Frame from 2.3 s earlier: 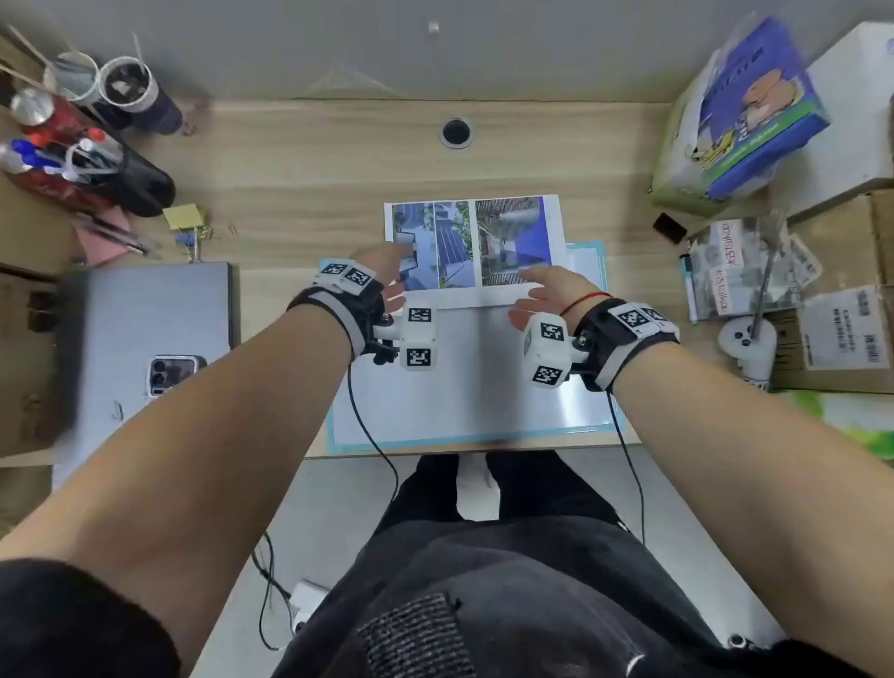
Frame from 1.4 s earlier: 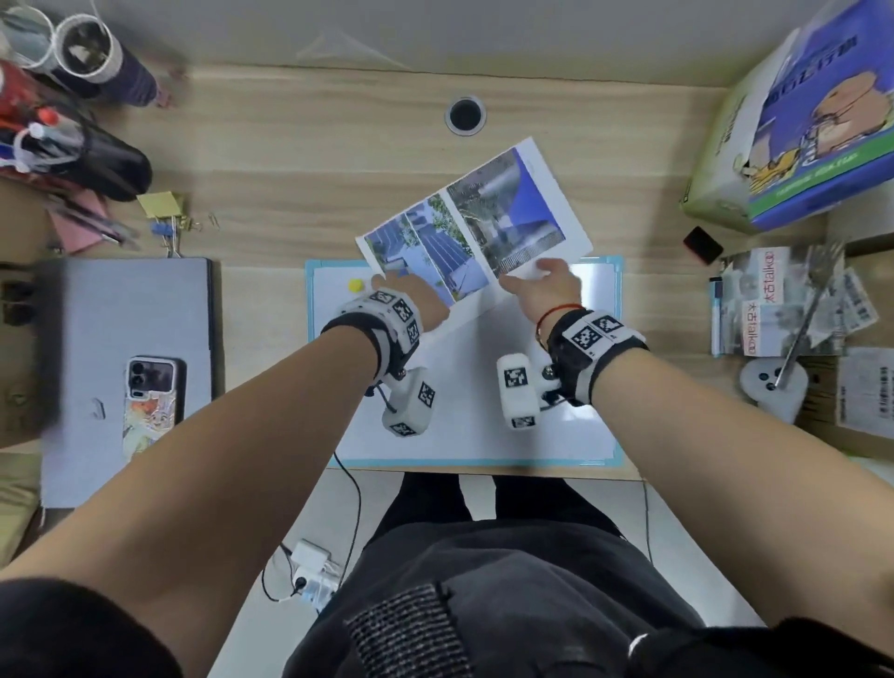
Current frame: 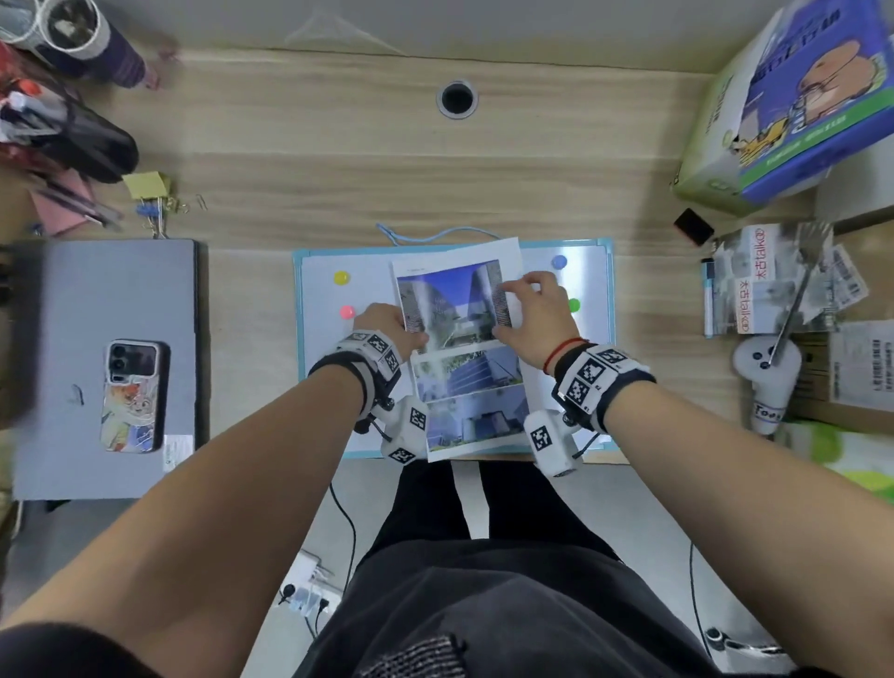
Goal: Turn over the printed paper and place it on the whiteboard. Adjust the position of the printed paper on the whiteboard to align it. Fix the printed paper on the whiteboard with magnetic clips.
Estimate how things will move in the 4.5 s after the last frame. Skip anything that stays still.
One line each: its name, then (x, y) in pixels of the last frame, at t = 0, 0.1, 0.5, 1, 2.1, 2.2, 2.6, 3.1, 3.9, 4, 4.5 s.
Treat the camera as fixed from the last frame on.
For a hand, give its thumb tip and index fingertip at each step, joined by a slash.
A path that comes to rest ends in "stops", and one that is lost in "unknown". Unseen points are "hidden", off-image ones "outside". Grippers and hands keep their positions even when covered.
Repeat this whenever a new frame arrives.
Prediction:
blue round magnet: (559, 261) (559, 261) (559, 261) (559, 261) hidden hidden (514, 258) stops
yellow round magnet: (341, 277) (341, 277) (341, 277) (341, 277) (341, 277) (341, 277) (341, 277) (341, 277) (345, 276) (350, 276) (367, 271)
left hand: (428, 334)/(405, 341) (429, 329)/(403, 332) (428, 329)/(402, 333) (443, 335)/(441, 283) (450, 365)/(463, 267) (450, 364)/(463, 266) (448, 363)/(463, 267) (447, 363)/(463, 266) (339, 284)/(333, 271) (343, 281)/(336, 274) (405, 263)/(405, 261)
right hand: (498, 328)/(505, 288) (497, 341)/(499, 302) (502, 355)/(502, 305) (500, 349)/(497, 297) (568, 284)/(552, 259) (569, 283)/(553, 267) (517, 258)/(512, 257) (523, 255)/(525, 242) (498, 310)/(495, 302) stops

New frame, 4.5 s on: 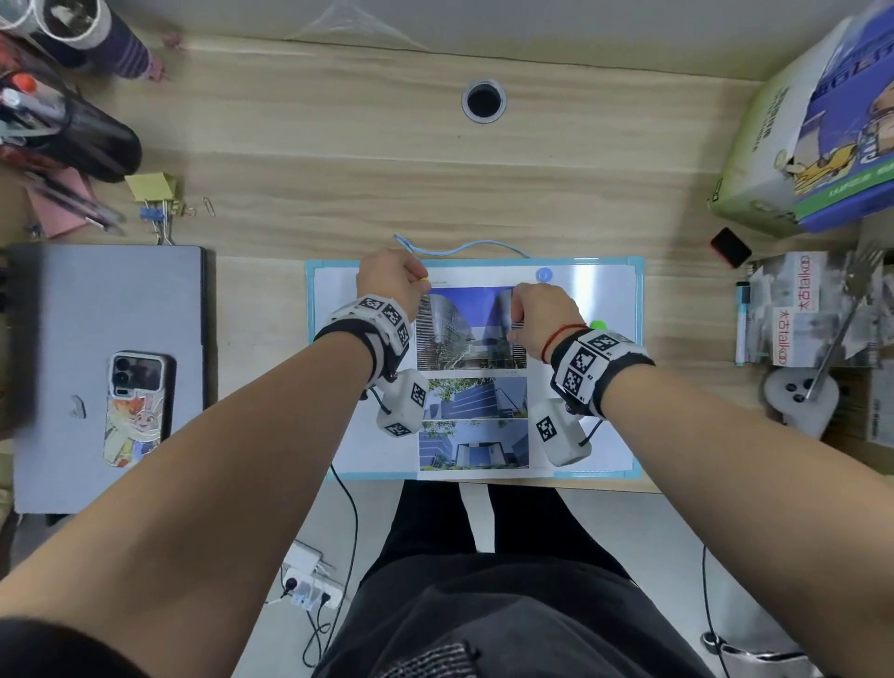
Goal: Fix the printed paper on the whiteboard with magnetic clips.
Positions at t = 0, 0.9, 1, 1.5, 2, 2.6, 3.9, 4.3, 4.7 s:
yellow round magnet: (384, 285) (418, 278) stops
pink round magnet: hidden hidden hidden (373, 338) (401, 390) (434, 454) (423, 457) stops
green round magnet: (598, 326) (598, 326) (598, 326) (598, 326) (575, 366) (548, 413) hidden hidden hidden
left hand: (424, 279)/(424, 276) (427, 270)/(415, 260) (418, 273)/(400, 263) (373, 341)/(372, 335) (441, 390)/(438, 381) (440, 465)/(441, 458) (430, 476)/(428, 464) stops
right hand: (517, 332)/(520, 320) (515, 334)/(520, 320) (515, 334)/(520, 321) (493, 344)/(499, 342) (600, 354)/(591, 343) (554, 424)/(547, 409) (544, 458)/(549, 456) stops

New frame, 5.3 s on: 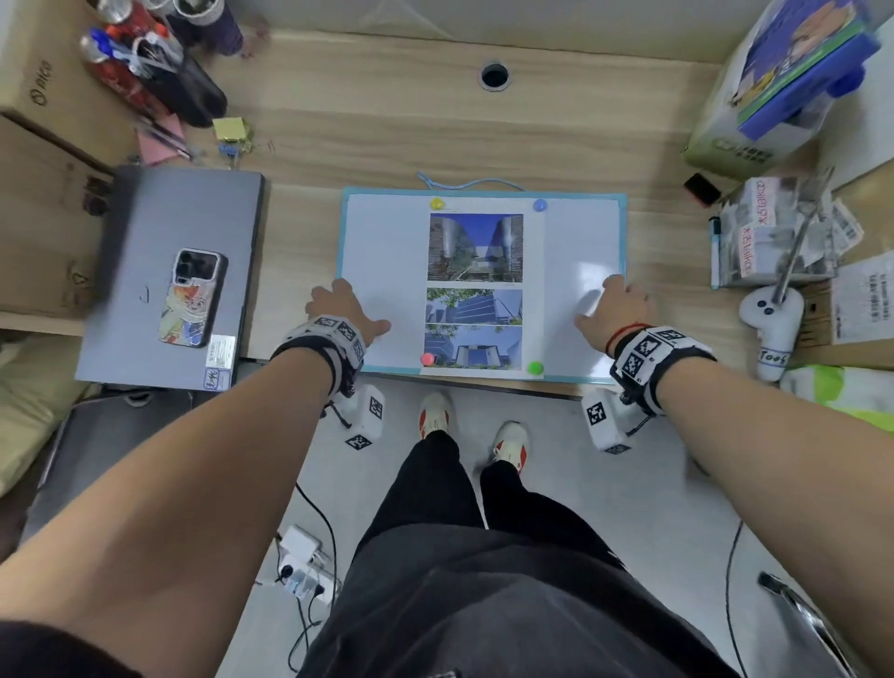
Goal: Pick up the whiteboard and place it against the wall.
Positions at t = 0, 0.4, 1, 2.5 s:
printed paper with building photos: (482, 287) (482, 287) (452, 192) outside
blue-framed whiteboard: (481, 285) (472, 282) (444, 187) outside
blue round magnet: (539, 206) (539, 206) (527, 108) outside
yellow round magnet: (437, 204) (437, 204) (414, 94) outside
pink round magnet: (427, 359) (427, 359) (385, 266) (456, 12)
green round magnet: (535, 368) (535, 368) (500, 287) (556, 28)
left hand: (389, 323)/(342, 294) (390, 287)/(320, 254) (368, 142)/(289, 147) outside
right hand: (577, 318)/(609, 290) (547, 296)/(615, 256) (534, 189)/(610, 198) outside

